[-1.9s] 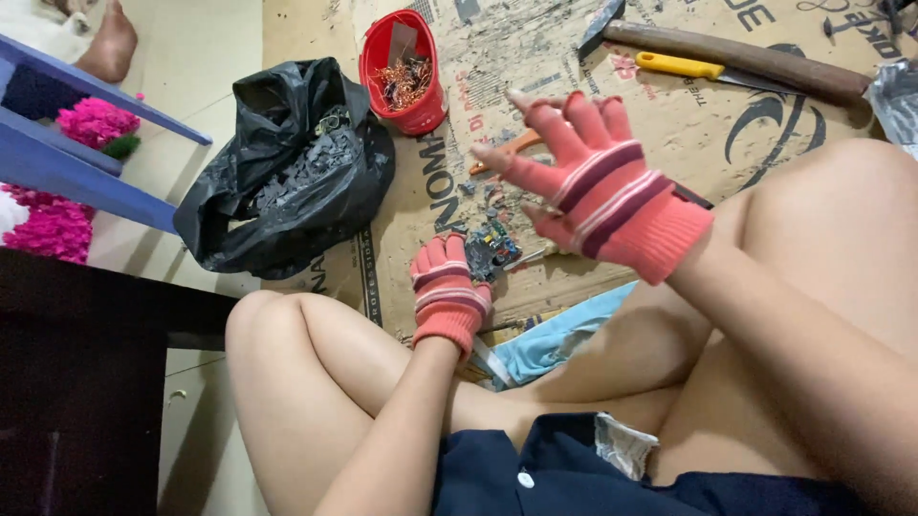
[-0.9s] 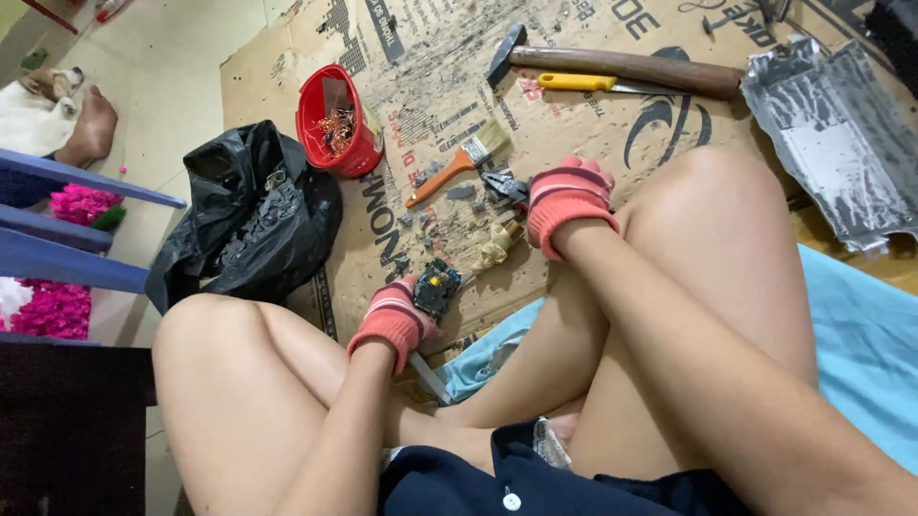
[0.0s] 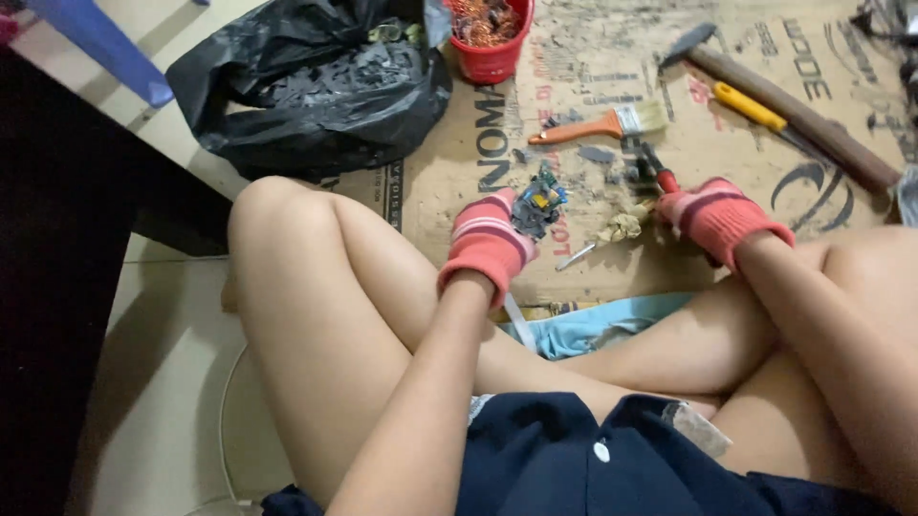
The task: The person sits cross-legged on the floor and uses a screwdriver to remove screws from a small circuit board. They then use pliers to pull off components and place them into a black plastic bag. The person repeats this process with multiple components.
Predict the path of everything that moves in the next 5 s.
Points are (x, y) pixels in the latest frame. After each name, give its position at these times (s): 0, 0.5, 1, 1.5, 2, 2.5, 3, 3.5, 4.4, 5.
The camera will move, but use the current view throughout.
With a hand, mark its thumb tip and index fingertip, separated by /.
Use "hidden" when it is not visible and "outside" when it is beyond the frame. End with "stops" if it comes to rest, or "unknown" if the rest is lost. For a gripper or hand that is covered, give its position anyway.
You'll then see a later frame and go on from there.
small green circuit board: (538, 205) (504, 213) (475, 199) (462, 200) (461, 199) (475, 201) (499, 211) (490, 214) (467, 178) (466, 184)
red and black pliers: (667, 183) (560, 232) (552, 251) (543, 251) (554, 239) (547, 243) (561, 255) (565, 252) (527, 220) (539, 243)
left hand: (519, 262)/(497, 226) (509, 254)/(486, 224) (497, 237)/(476, 218) (489, 233)/(467, 218) (496, 237)/(468, 220) (496, 239)/(479, 216) (500, 251)/(492, 205) (499, 260)/(474, 208) (497, 214)/(455, 169) (493, 215)/(447, 177)
right hand: (657, 206)/(668, 219) (578, 276)/(548, 256) (581, 303)/(538, 289) (580, 308)/(536, 298) (621, 287)/(603, 297) (616, 280)/(602, 285) (637, 280)/(586, 287) (604, 288)/(590, 275) (557, 264)/(520, 244) (549, 292)/(505, 264)

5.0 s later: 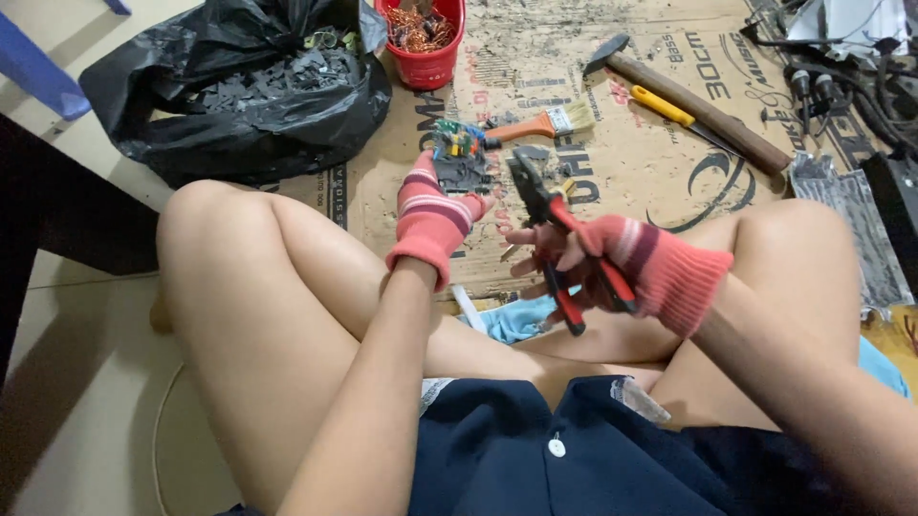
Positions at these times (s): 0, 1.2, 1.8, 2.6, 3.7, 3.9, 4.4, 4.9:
small green circuit board: (462, 159) (474, 176) (458, 167) (493, 171) (495, 190) (492, 192) (481, 185) (480, 186)
red and black pliers: (549, 215) (547, 188) (538, 202) (588, 220) (594, 214) (598, 215) (604, 208) (595, 198)
small black cylindrical sleeve: hidden hidden (509, 153) (560, 158) (560, 153) (558, 158) (544, 154) (530, 157)
left hand: (488, 194)/(442, 151) (500, 209)/(476, 165) (490, 188)/(470, 164) (515, 219)/(503, 173) (508, 231)/(504, 183) (507, 225)/(502, 180) (497, 216)/(497, 168) (495, 225)/(501, 173)
right hand: (555, 266)/(503, 239) (585, 257)/(525, 242) (585, 269)/(512, 266) (680, 270)/(633, 282) (599, 304)/(559, 283) (605, 314)/(577, 280) (618, 288)/(607, 238) (619, 260)/(620, 236)

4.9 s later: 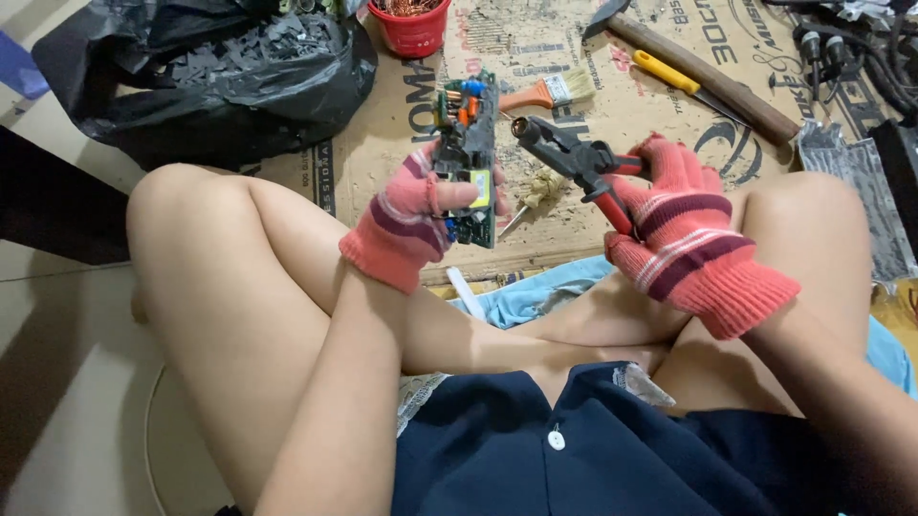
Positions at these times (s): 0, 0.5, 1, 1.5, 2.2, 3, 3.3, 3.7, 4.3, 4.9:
small green circuit board: (466, 158) (479, 173) (470, 172) (458, 157) (421, 161) (411, 172) stops
red and black pliers: (590, 169) (585, 172) (589, 174) (566, 183) (561, 172) (566, 182) (554, 190) (579, 179) (587, 194) (587, 194)
small black cylindrical sleeve: (519, 126) (548, 147) (545, 140) (545, 132) hidden hidden (436, 127) (436, 126) (508, 167) (520, 193)
left hand: (484, 201)/(489, 144) (489, 208)/(503, 165) (490, 210)/(494, 163) (490, 187)/(462, 138) (453, 183)/(400, 144) (502, 132)/(512, 134) (418, 110)/(433, 121) (411, 110)/(430, 106) (519, 187)/(520, 171) (526, 211)/(526, 192)
right hand: (614, 235)/(616, 209) (613, 223)/(613, 194) (617, 226)/(621, 182) (605, 251)/(568, 227) (604, 229)/(545, 204) (632, 229)/(553, 210) (597, 238)/(508, 215) (577, 216)/(543, 200) (581, 145)/(560, 128) (530, 193)/(526, 193)

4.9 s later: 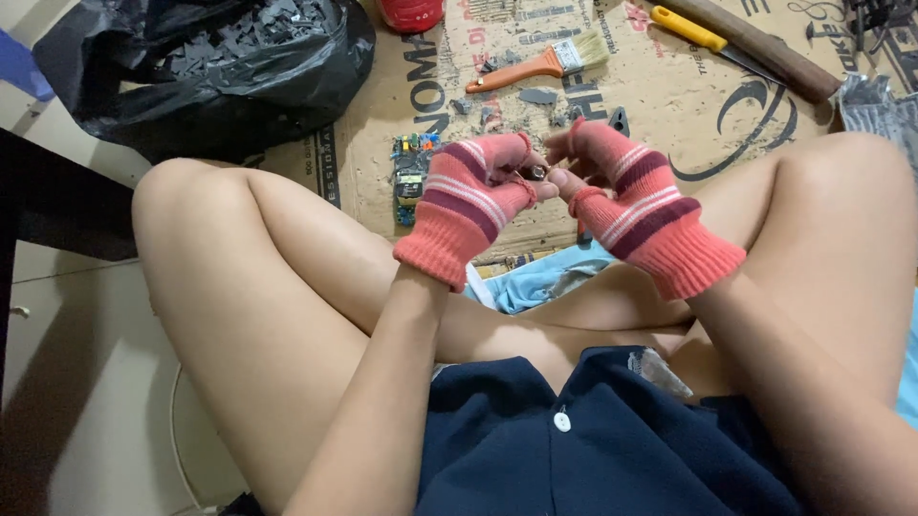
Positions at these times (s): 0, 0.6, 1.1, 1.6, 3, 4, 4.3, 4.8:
small black cylindrical sleeve: (538, 171) (521, 177) (462, 169) (486, 175) (465, 149) (487, 164) (502, 160) (494, 155)
left hand: (545, 190)/(544, 169) (523, 185)/(523, 177) (470, 184)/(462, 174) (490, 190)/(479, 179) (466, 165)/(468, 148) (489, 192)/(489, 159) (495, 175)/(505, 161) (491, 170)/(507, 159)
right hand: (548, 171)/(544, 171) (611, 156)/(605, 180) (802, 84)/(830, 87) (627, 83)/(609, 85) (748, 69)/(753, 119) (688, 111)/(702, 151) (680, 112)/(695, 152) (677, 120)/(691, 159)

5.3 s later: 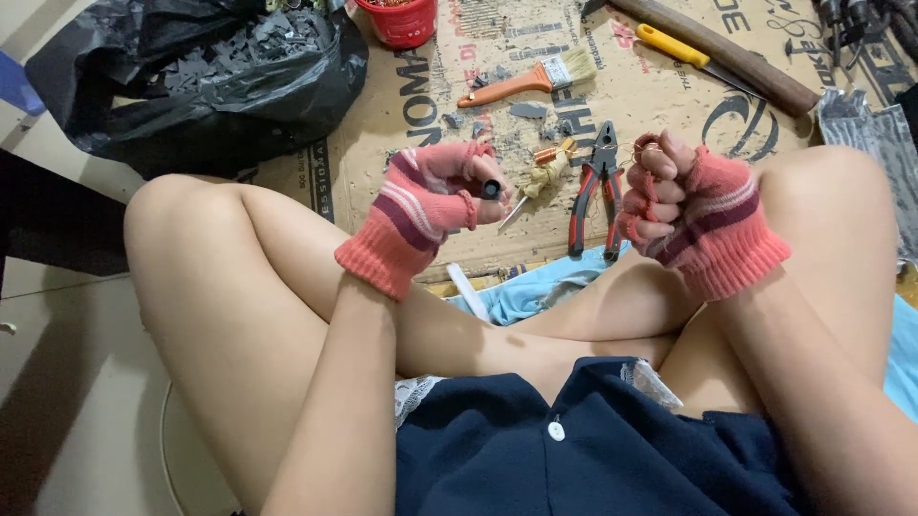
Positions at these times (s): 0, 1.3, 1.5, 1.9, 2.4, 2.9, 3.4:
small black cylindrical sleeve: (491, 189) (496, 183) (467, 148) hidden hidden hidden hidden
small copper coil: (545, 155) (545, 155) (545, 155) (545, 155) (567, 149) (591, 143) (620, 152)
left hand: (504, 215)/(499, 193) (482, 194)/(486, 180) (472, 161)/(473, 149) (276, 17)/outside (561, 154)/(569, 146) (609, 159)/(601, 137) (631, 167)/(622, 158)
right hand: (666, 134)/(683, 171) (665, 134)/(680, 169) (669, 132)/(683, 166) (681, 129)/(692, 161) (687, 129)/(701, 170) (616, 199)/(631, 199) (613, 204)/(626, 213)

